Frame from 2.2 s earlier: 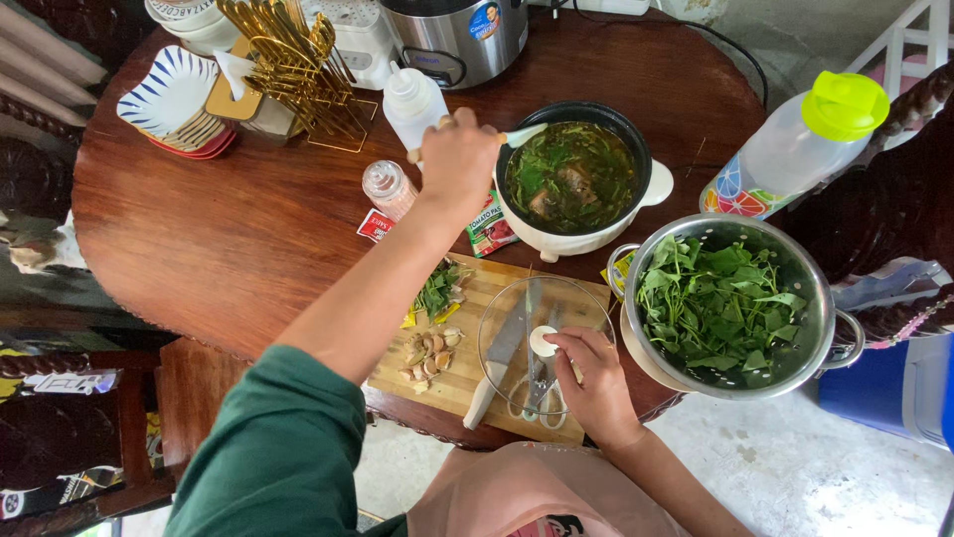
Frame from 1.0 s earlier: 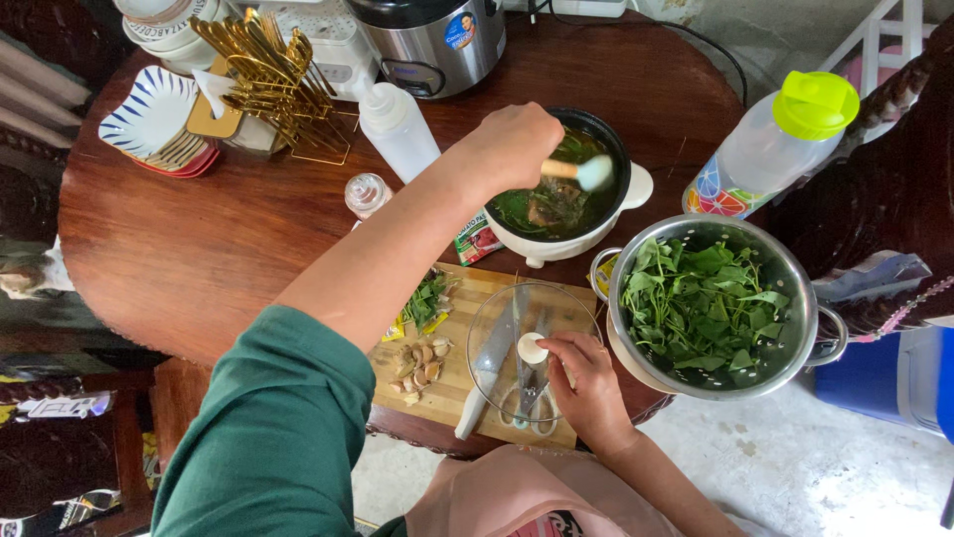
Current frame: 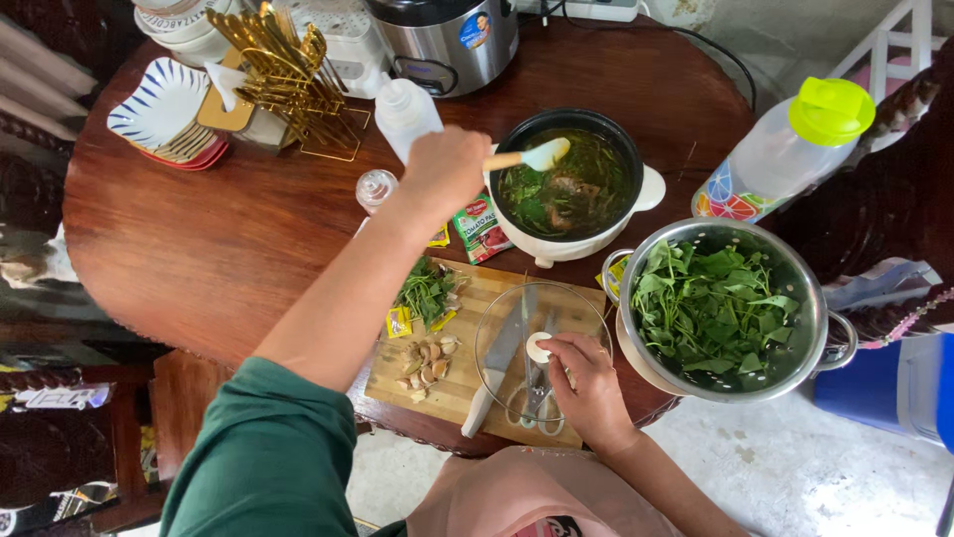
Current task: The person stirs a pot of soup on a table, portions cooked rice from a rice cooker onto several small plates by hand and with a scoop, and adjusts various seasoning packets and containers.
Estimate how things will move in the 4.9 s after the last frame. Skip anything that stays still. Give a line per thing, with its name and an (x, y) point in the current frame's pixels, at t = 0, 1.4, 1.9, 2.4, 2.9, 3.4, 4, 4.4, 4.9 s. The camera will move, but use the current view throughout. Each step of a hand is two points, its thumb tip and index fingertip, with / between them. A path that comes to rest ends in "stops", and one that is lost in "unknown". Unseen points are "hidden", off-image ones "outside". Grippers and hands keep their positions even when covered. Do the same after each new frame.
mint silicone spoon with wooden handle: (519, 158) (507, 159) (524, 156) (504, 174) (494, 185) (497, 199) (508, 208) (498, 176) (499, 190)
left hand: (472, 163)/(476, 162) (460, 195)/(462, 184) (476, 202)/(480, 188) (466, 228)/(462, 207) (455, 244)/(452, 226) (444, 239)/(454, 223) (465, 219)/(472, 217) (452, 194)/(463, 187) (454, 235)/(459, 215)

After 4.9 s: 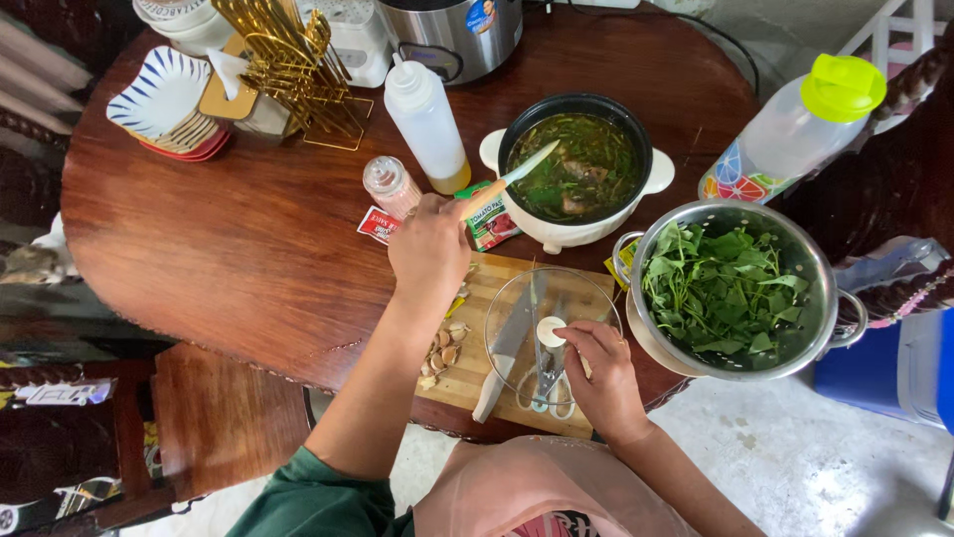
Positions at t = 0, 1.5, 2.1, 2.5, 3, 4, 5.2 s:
mint silicone spoon with wooden handle: (504, 180) (548, 176) (588, 193) (504, 211) (442, 252) (475, 250) (494, 198)
left hand: (459, 226)/(464, 206) (532, 245)/(523, 253) (566, 256)/(561, 264) (492, 275)/(483, 279) (438, 320)/(425, 311) (452, 310)/(440, 297) (459, 252)/(460, 223)
right hand: (570, 352)/(561, 334) (608, 369)/(612, 344) (623, 377)/(624, 355) (567, 328)/(559, 308) (485, 315)/(472, 298) (500, 323)/(490, 303) (567, 329)/(561, 308)

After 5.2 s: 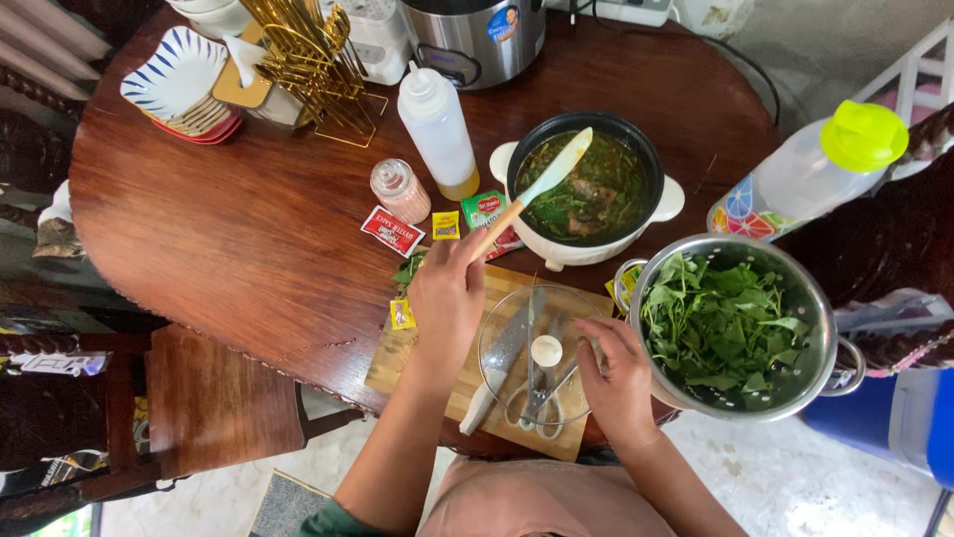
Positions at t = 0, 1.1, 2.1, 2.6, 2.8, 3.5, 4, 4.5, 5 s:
mint silicone spoon with wooden handle: (520, 203) (544, 203) (534, 192) (543, 185) (547, 166) (503, 227) (479, 313) stops
glass pot lid with white knob: (546, 352) (546, 352) (546, 352) (546, 352) (546, 352) (545, 343) (549, 344) (558, 199) (581, 162)
left hand: (479, 255)/(484, 226) (494, 250)/(499, 227) (492, 220)/(496, 203) (485, 219)/(503, 193) (485, 213)/(503, 185) (472, 278)/(464, 259) (456, 363)/(450, 340) (456, 374)/(461, 355) (461, 375)/(464, 365)
right hand: (584, 343)/(580, 321) (604, 347)/(601, 325) (594, 342)/(589, 319) (589, 339)/(586, 317) (590, 337)/(587, 316) (537, 356)/(537, 329) (544, 350)/(539, 331) (561, 200)/(547, 185) (577, 161)/(572, 147)

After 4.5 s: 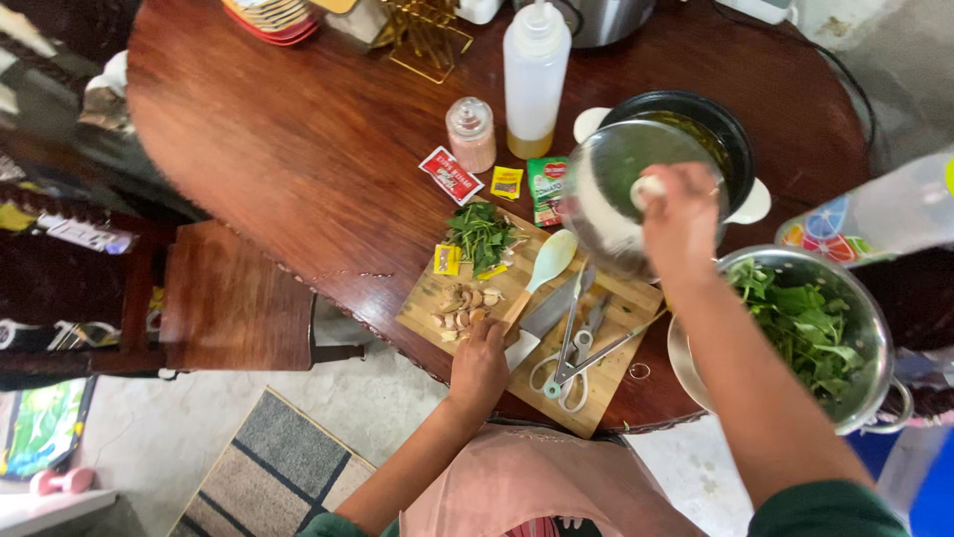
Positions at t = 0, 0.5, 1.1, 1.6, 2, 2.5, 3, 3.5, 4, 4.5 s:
glass pot lid with white knob: (645, 195) (673, 162) (673, 153) (682, 175) stops
translucent squeeze bottle of oil: (535, 79) (535, 79) (535, 79) (535, 79) (535, 79) (535, 79) outside (888, 114) (880, 141) (880, 141)
left hand: (495, 346)/(504, 329) (505, 350)/(510, 340) (495, 349)/(501, 336) (417, 306)/(423, 292) (413, 266)/(418, 251) (556, 95)/outside (661, 25)/outside (947, 95)/outside (939, 104)/outside outside
right hand: (653, 198)/(645, 179) (672, 161)/(671, 145) (669, 151)/(672, 131) (673, 111)/(669, 104) (654, 99)/(649, 97) (579, 138)/(592, 116) (616, 277)/(623, 258) (685, 360)/(693, 346) (686, 327)/(692, 315) (583, 164)/(581, 146)

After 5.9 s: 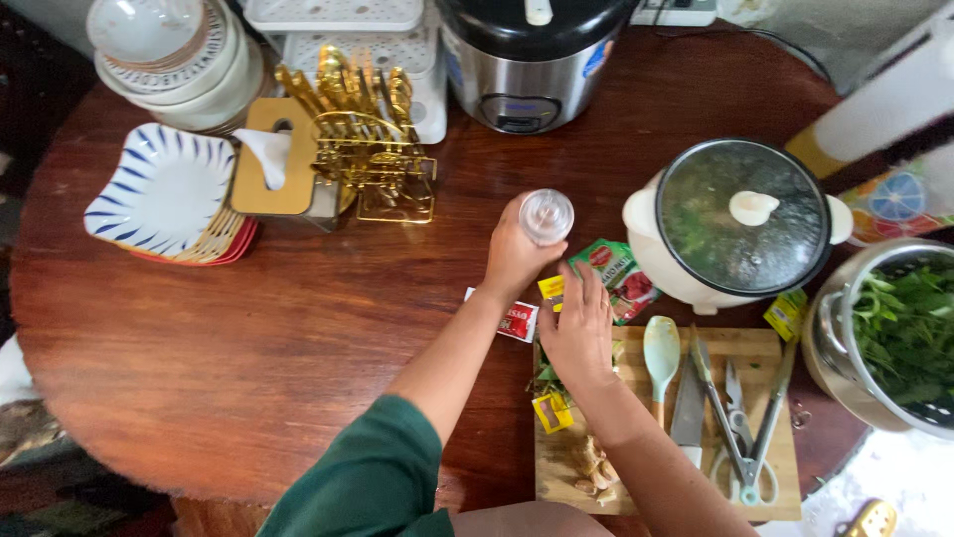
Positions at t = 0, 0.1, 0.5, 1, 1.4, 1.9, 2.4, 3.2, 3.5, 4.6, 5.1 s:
small glass jar of pink salt: (543, 221) (558, 209) (566, 204) stops
green tomato paste pouch: (616, 277) (616, 277) (616, 277) (602, 226) (600, 211) (591, 220) stops
small yellow seasoning packet: (552, 291) (552, 291) (552, 291) (552, 291) (552, 291) (552, 287) (593, 278) (610, 271) stops
red oyster sauce sachet: (511, 319) (511, 319) (511, 319) (511, 319) (511, 319) (511, 310) (538, 289) (568, 281) stops
white plastic rice paddle: (538, 10) (538, 10) (538, 10) (538, 10) (538, 10) hidden hidden outside outside (469, 145) (464, 172)
black rice cooker lid: (534, 22) (534, 22) (534, 22) (534, 22) (534, 22) (534, 22) (534, 22) (534, 22) outside hidden hidden
left hand: (564, 243)/(539, 198) (578, 235)/(556, 186) (569, 251)/(542, 239) (592, 248)/(584, 250) (585, 238)/(574, 234) (497, 335)/(504, 287) (531, 306)/(522, 274) outside (489, 69)/(510, 72) (450, 230)/(458, 215) (447, 225)/(463, 231)
right hand: (544, 304)/(563, 265) (565, 314)/(575, 287) (573, 320)/(596, 292) (575, 322)/(594, 281) (584, 321)/(593, 293) (567, 285)/(574, 280) (591, 288)/(607, 277) (583, 62)/(581, 52) outside unknown

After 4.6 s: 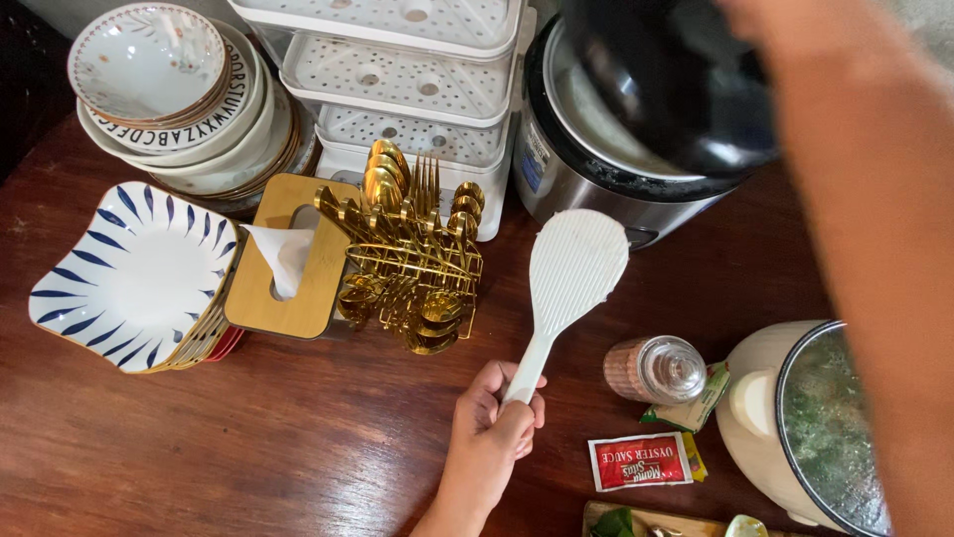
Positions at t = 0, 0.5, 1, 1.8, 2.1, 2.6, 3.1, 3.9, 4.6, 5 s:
white plastic rice paddle: (563, 294) (549, 321) (541, 368) (565, 428) stops
white square plate with blue stripes: (134, 277) (134, 277) (134, 277) (134, 277) (134, 277) (134, 277) (134, 277) (171, 250) (160, 254) (165, 256)
left hand: (530, 410)/(540, 387) (526, 399)/(540, 400) (533, 447)/(541, 439) (491, 497)/(475, 477) (218, 416)/(220, 406) (44, 325)/(54, 320) (104, 225)/(86, 223) (143, 242)/(156, 255) (163, 234)/(139, 237) (160, 232)/(131, 231)

